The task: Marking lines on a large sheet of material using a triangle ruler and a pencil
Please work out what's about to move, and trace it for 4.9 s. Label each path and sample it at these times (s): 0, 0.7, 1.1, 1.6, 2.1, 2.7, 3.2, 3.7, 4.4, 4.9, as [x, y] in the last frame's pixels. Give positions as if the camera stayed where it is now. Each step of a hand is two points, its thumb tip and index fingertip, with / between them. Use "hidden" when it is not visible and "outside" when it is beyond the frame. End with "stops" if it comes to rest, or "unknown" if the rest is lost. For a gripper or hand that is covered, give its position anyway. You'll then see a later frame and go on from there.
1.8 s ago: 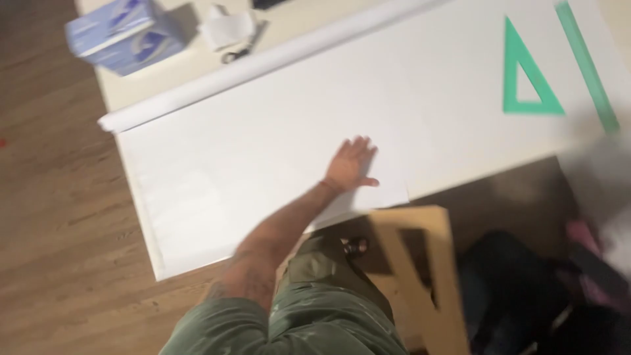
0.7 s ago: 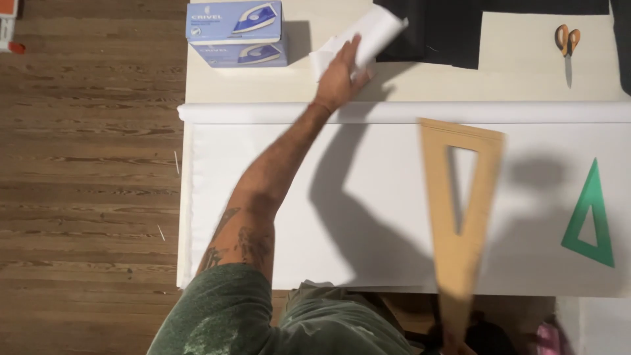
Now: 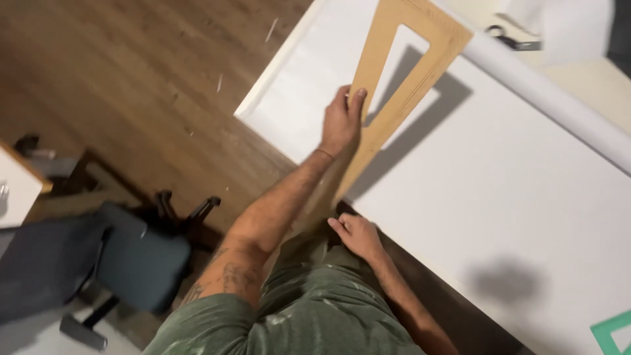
large wooden triangle ruler: [380, 108] [312, 110] [307, 93] [311, 92] [312, 94] [310, 95] [308, 103] [309, 106] [311, 108] [312, 110]
left hand: [364, 89]/[359, 88] [294, 99]/[294, 86] [303, 112]/[299, 87] [306, 114]/[303, 87] [307, 120]/[304, 90] [308, 120]/[301, 88] [303, 110]/[299, 87] [307, 108]/[300, 84] unknown
right hand: [330, 220]/[341, 231] [342, 129]/[360, 113] [347, 96]/[361, 72] [356, 96]/[368, 72] [355, 89]/[364, 67] [396, 78]/[398, 64] unknown

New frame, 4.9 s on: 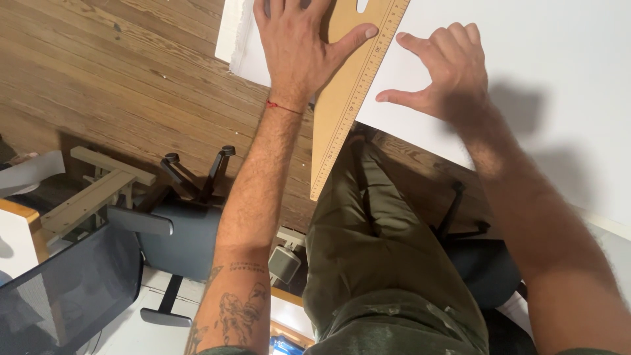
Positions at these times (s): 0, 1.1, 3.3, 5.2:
large wooden triangle ruler: [359, 28] outside outside [360, 6]

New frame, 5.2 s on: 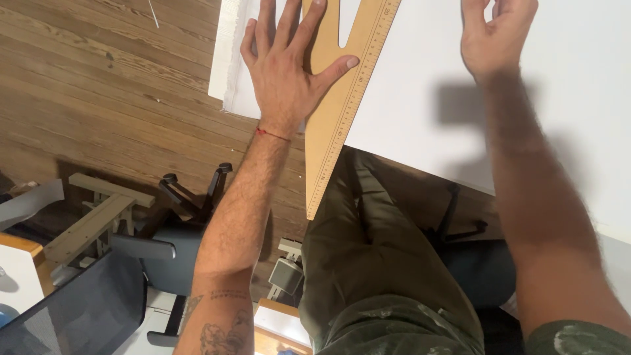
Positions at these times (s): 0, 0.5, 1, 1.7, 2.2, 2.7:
large wooden triangle ruler: [347, 39] [349, 38] [352, 23] stops

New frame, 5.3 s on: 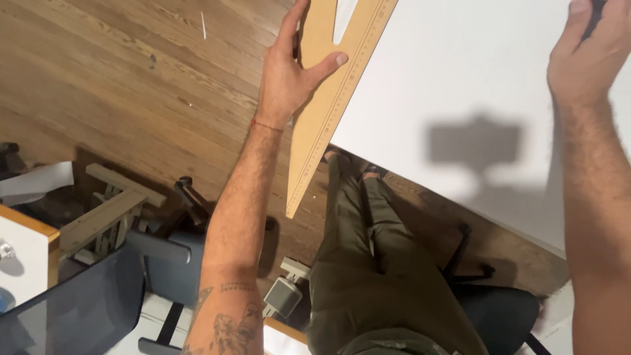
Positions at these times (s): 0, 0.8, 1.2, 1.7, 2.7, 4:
large wooden triangle ruler: [341, 39] [342, 21] [340, 22] [342, 20] [337, 27] [552, 141]
left hand: [345, 55]/outside [337, 67]/outside [336, 65]/outside [336, 64]/outside [337, 61]/[302, 11] [532, 170]/[501, 142]
right hand: outside outside outside outside [477, 158]/[477, 154] outside

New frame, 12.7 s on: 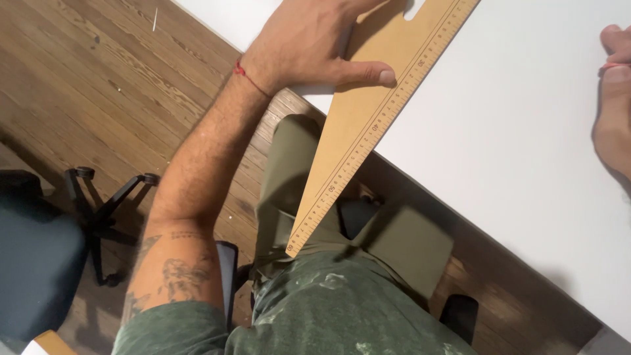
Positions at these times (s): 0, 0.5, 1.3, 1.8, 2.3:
large wooden triangle ruler: [399, 35] [408, 45] outside [428, 7] [424, 7]
left hand: [394, 79]/outside [369, 142]/[399, 40] [368, 137]/[403, 39] [359, 149]/[399, 45] [358, 148]/[395, 47]

